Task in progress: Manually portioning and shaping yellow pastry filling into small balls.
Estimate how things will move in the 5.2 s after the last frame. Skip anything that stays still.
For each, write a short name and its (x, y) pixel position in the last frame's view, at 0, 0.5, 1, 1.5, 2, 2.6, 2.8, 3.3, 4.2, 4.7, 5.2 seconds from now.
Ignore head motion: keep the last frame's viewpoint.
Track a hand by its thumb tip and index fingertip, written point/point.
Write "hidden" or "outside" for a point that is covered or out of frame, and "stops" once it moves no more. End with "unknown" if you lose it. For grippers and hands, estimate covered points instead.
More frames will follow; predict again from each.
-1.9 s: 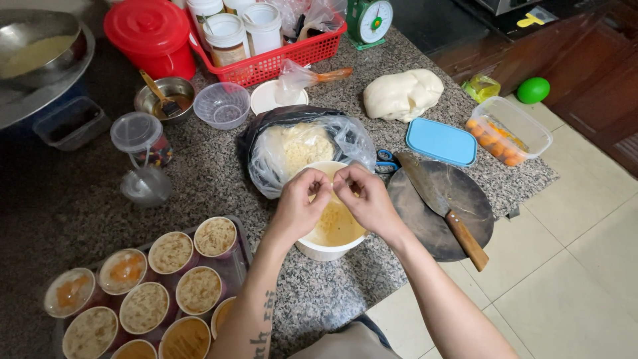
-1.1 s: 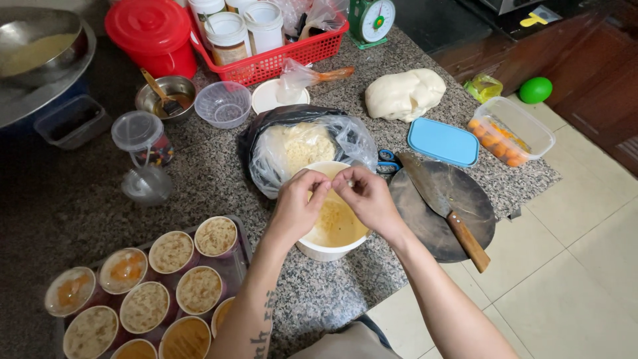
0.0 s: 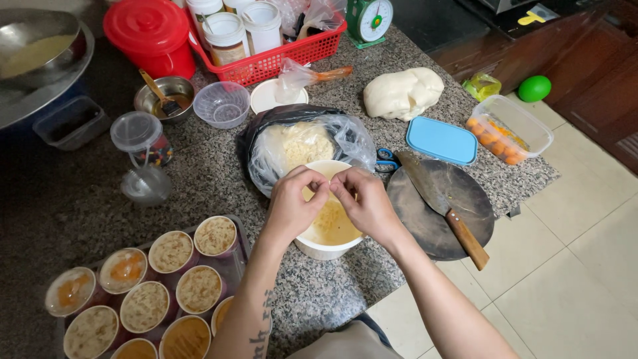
pale yellow clump of shredded filling: (329, 182) (338, 180) (340, 184) (331, 181) (334, 182) (330, 186) (330, 184) (332, 179) (337, 179) (333, 179) (346, 178)
left hand: (327, 187)/(326, 189) (309, 177)/(311, 185) (337, 195)/(338, 181) (324, 183)/(323, 185) (331, 183)/(327, 184) (323, 179)/(324, 182) (326, 181)/(325, 183) (320, 176)/(321, 177) (330, 184)/(328, 185) (332, 187)/(330, 186) (319, 181)/(315, 184)
right hand: (331, 187)/(334, 190) (342, 181)/(341, 186) (345, 186)/(341, 157) (340, 179)/(334, 178) (337, 182)/(332, 179) (333, 185)/(329, 185) (334, 189)/(331, 186) (343, 180)/(338, 183) (345, 172)/(340, 179) (337, 175)/(335, 185) (341, 182)/(347, 174)

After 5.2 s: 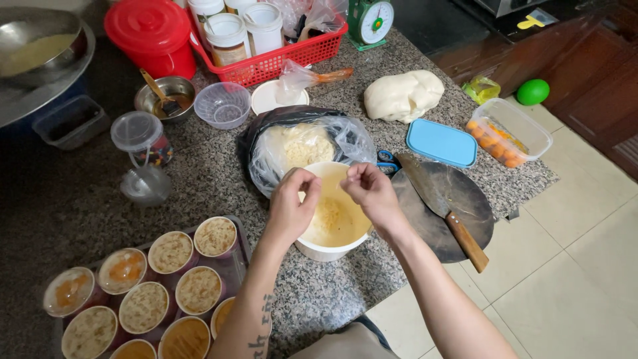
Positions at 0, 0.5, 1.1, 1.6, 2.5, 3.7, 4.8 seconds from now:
pale yellow clump of shredded filling: (347, 179) (335, 189) (341, 193) (332, 187) (334, 189) (335, 186) (336, 184)
left hand: (320, 182)/(317, 185) (330, 191)/(331, 187) (336, 197)/(335, 194) (326, 188)/(322, 189) (331, 188)/(332, 188) (318, 182)/(319, 185) (312, 174)/(313, 176)
right hand: (342, 183)/(348, 176) (347, 191)/(343, 164) (349, 170)/(345, 158) (334, 191)/(335, 168) (339, 189)/(343, 156) (334, 189)/(342, 169) (337, 187)/(345, 166)

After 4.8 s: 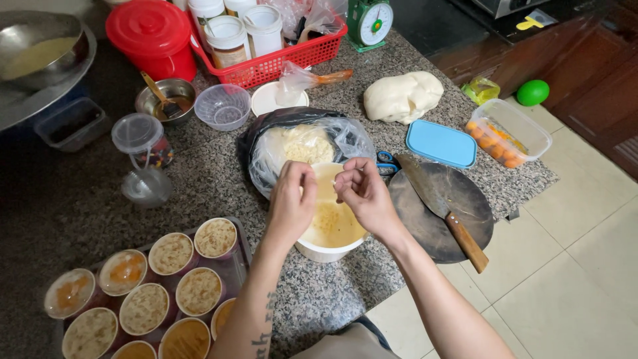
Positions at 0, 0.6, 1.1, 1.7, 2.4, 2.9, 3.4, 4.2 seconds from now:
pale yellow clump of shredded filling: hidden hidden hidden hidden hidden (369, 137) (352, 157) (341, 166)
left hand: (312, 174)/(312, 176) (330, 191)/(328, 192) (319, 187)/(315, 191) (314, 184)/(317, 170) (342, 209)/(341, 188) (338, 207)/(337, 184) (347, 173)/(341, 154) (323, 169)/(325, 166)
right hand: (336, 186)/(344, 166) (335, 189)/(345, 174) (344, 183)/(337, 181) (344, 197)/(329, 181) (363, 166)/(353, 159) (379, 135)/(369, 129) (353, 156)/(348, 145) (329, 171)/(328, 166)

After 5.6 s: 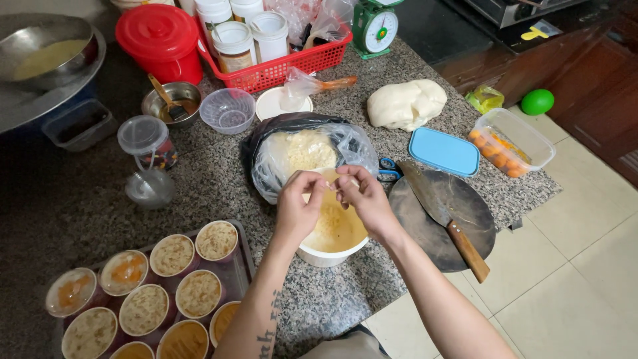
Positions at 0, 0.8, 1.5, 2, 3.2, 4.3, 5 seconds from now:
right hand: (342, 178)/(339, 170) (342, 177)/(330, 178) (337, 182)/(334, 181) (341, 179)/(336, 178) (334, 186)/(332, 185) (337, 181)/(333, 182) (342, 180)/(332, 167)

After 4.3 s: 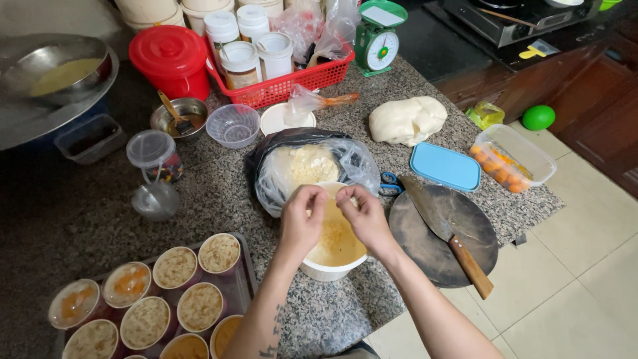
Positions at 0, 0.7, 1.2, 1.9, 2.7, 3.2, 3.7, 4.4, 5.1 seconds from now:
left hand: (324, 194)/(325, 194) (334, 204)/(335, 202) (319, 193)/(323, 192) (325, 197)/(327, 194) (325, 195)/(328, 196) (328, 197)/(330, 198) (337, 205)/(338, 203) (331, 201)/(331, 203) (311, 188)/(315, 191)
right hand: (339, 196)/(336, 196) (344, 194)/(335, 181) (336, 198)/(331, 198) (339, 193)/(335, 195) (338, 202)/(336, 182) (340, 200)/(336, 184) (354, 185)/(336, 179) (339, 196)/(328, 186) (345, 189)/(338, 194)

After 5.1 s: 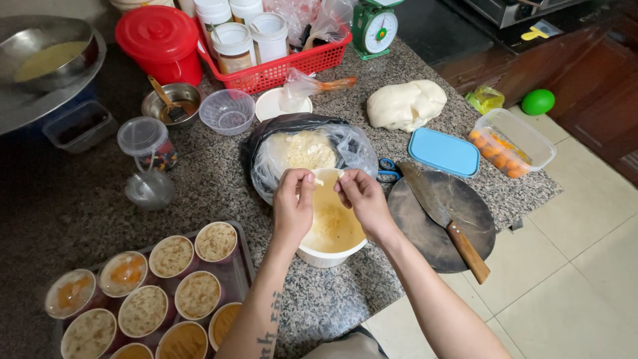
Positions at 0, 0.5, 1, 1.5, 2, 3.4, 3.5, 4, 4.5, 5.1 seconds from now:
left hand: (308, 176)/(312, 179) (313, 177)/(314, 180) (325, 186)/(326, 188) (325, 186)/(325, 189) (311, 180)/(312, 186) (316, 178)/(318, 180) (308, 178)/(311, 181) (322, 183)/(321, 185) (322, 181)/(323, 183) (325, 185)/(325, 185)
right hand: (343, 176)/(336, 181) (336, 182)/(331, 190) (329, 184)/(326, 194) (331, 184)/(330, 191) (351, 169)/(344, 181) (335, 183)/(330, 190) (341, 179)/(334, 184) (333, 183)/(331, 189) (328, 185)/(326, 186) (330, 184)/(328, 183)

